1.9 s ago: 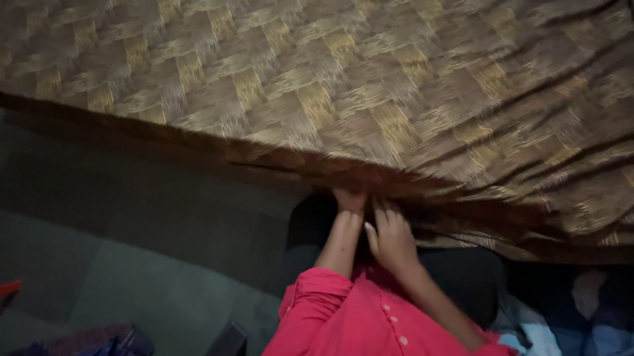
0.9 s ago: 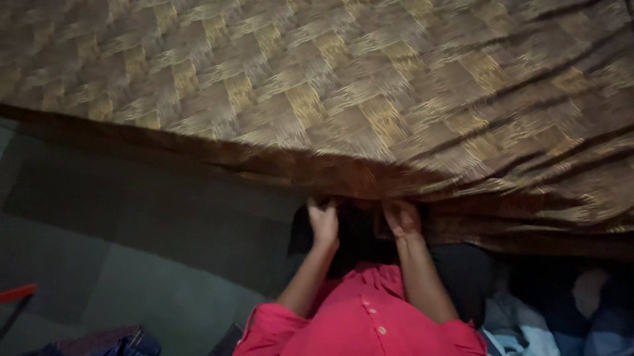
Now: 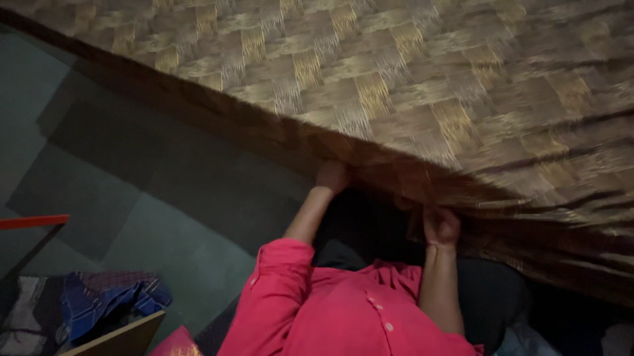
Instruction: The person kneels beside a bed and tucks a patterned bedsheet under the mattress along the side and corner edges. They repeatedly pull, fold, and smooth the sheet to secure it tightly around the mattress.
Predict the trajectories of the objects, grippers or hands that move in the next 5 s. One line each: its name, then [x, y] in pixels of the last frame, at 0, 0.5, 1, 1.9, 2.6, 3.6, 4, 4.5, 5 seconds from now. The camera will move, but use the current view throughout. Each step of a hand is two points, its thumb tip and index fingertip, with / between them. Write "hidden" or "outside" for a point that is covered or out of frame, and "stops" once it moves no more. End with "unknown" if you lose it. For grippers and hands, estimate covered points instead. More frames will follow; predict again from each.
brown and gold patterned bedsheet: [386, 89] [390, 82] [387, 76] [381, 62] [402, 70] [419, 81] [427, 76] [448, 73] [464, 73]
left hand: [351, 172]/[348, 171] [281, 149]/[265, 143] [276, 141]/[281, 130] [315, 168]/[309, 159] [367, 142]/[358, 132] [368, 169]/[364, 160] [397, 167]/[405, 161] [407, 162]/[413, 149] [418, 151]/[422, 140]
right hand: [442, 209]/[446, 185] [444, 212]/[451, 187] [448, 210]/[452, 185] [464, 215]/[462, 192] [439, 177]/[439, 163] [420, 173]/[431, 163] [412, 193]/[424, 182] [503, 239]/[518, 228] [599, 268]/[622, 266]

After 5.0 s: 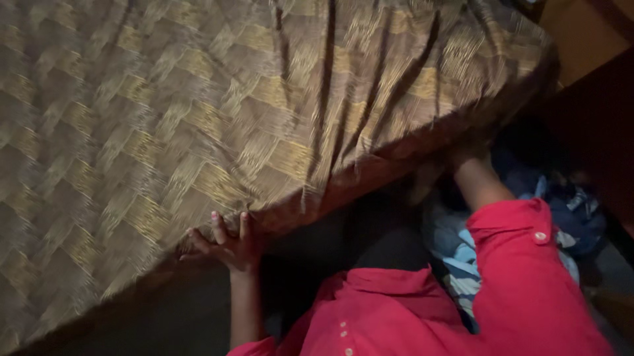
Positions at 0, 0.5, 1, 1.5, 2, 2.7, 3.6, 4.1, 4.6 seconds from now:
brown and gold patterned bedsheet: [218, 129] [225, 116] [235, 115] [239, 92] [246, 93] [215, 109] [229, 120] [243, 112] [205, 109]
left hand: [254, 213]/[244, 210] [249, 207]/[235, 204] [250, 207]/[230, 203] [254, 202]/[227, 195] [276, 207]/[223, 191] [241, 216]/[233, 216] [240, 222]/[223, 198] [365, 160]/[351, 143] [391, 139]/[388, 132]
right hand: [431, 134]/[437, 120] [447, 186]/[453, 171] [451, 158]/[459, 147] [437, 177]/[442, 152] [453, 152]/[466, 147] [403, 200]/[409, 192] [426, 164]/[426, 157] [439, 60]/[462, 43] [448, 46]/[482, 22]

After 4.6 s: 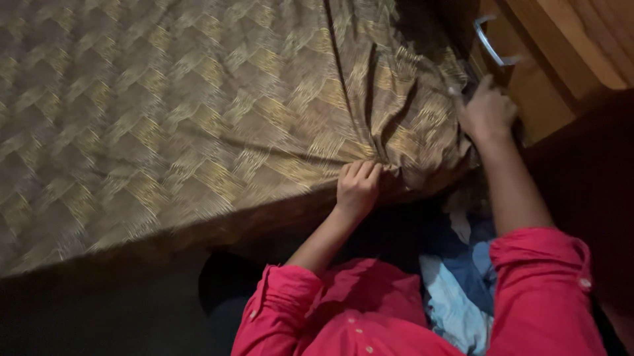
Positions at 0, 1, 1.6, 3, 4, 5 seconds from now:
brown and gold patterned bedsheet: [213, 109] [235, 105] [248, 125] [188, 160] [218, 132] [230, 92]
left hand: [382, 173]/[380, 165] [461, 156]/[459, 151] [339, 244]/[336, 227] [262, 241]/[290, 225] [241, 248]/[270, 208] [246, 244]/[281, 211]
right hand: [454, 94]/[491, 79] [487, 89]/[488, 89] [408, 210]/[414, 205] [293, 191]/[304, 192] [396, 205]/[394, 189] [465, 182]/[455, 162]

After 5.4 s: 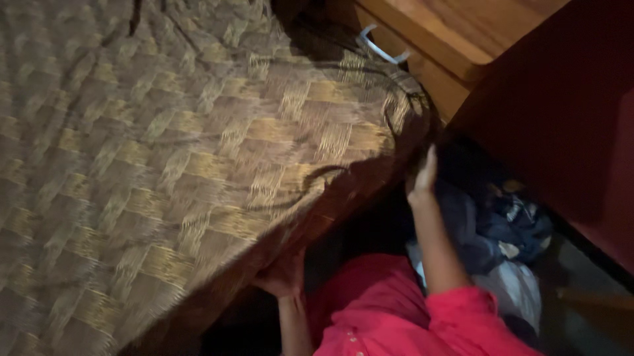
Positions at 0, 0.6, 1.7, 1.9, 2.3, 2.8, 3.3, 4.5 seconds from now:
brown and gold patterned bedsheet: [178, 143] [169, 168] [175, 181] [168, 191] [165, 191] [153, 215] [152, 231] [95, 310]
left hand: [245, 271]/[265, 228] [240, 277]/[262, 232] [297, 246]/[283, 241] [293, 244]/[278, 243] [294, 241]/[278, 241] [291, 249]/[280, 246] [299, 258]/[297, 253] outside
right hand: [430, 151]/[418, 138] [392, 178]/[384, 171] [417, 145]/[417, 143] [409, 145]/[416, 145] [396, 164]/[400, 164] [389, 164]/[392, 159] [382, 175]/[394, 168] [239, 323]/[236, 303]

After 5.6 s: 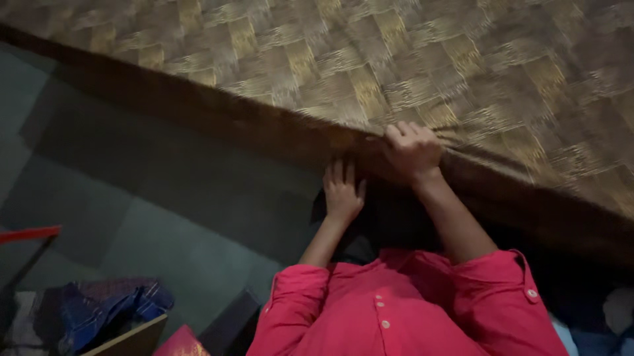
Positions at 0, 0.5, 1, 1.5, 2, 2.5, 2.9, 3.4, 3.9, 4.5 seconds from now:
brown and gold patterned bedsheet: [376, 79] [378, 80] [391, 88] [418, 94] [476, 85] [484, 74] [503, 79] [513, 81] [508, 73] [477, 80]
left hand: [364, 180]/[349, 159] [364, 185]/[349, 167] [362, 171]/[350, 158] [358, 175]/[348, 159] [424, 207]/[434, 181] [541, 204]/[512, 190] [579, 194]/[534, 189] [588, 190]/[537, 186] [576, 191]/[528, 187] [406, 210]/[396, 195]
right hand: [375, 136]/[393, 138] [383, 141]/[404, 141] [379, 198]/[387, 184] [385, 195]/[396, 191] [389, 206]/[394, 192] [407, 208]/[419, 197] [434, 225]/[449, 214] [527, 246]/[523, 250] [509, 232]/[521, 227] unknown

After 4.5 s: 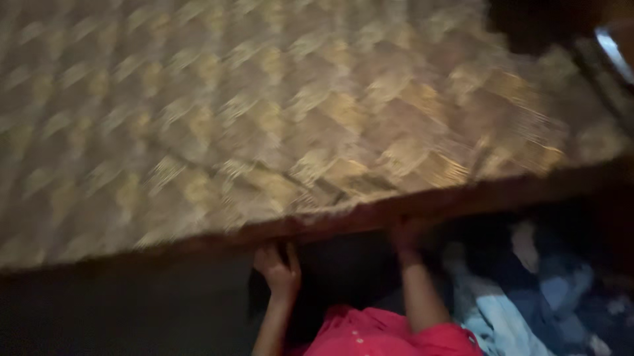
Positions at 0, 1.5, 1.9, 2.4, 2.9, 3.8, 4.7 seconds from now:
brown and gold patterned bedsheet: [282, 119] [262, 153] [245, 162] [244, 160] [238, 163] [289, 155] [311, 132]
left hand: [293, 244]/[279, 236] [242, 238]/[217, 245] [241, 248]/[213, 251] [161, 249]/[174, 233] [211, 275]/[212, 268] [239, 242]/[254, 220] [225, 251]/[244, 225]

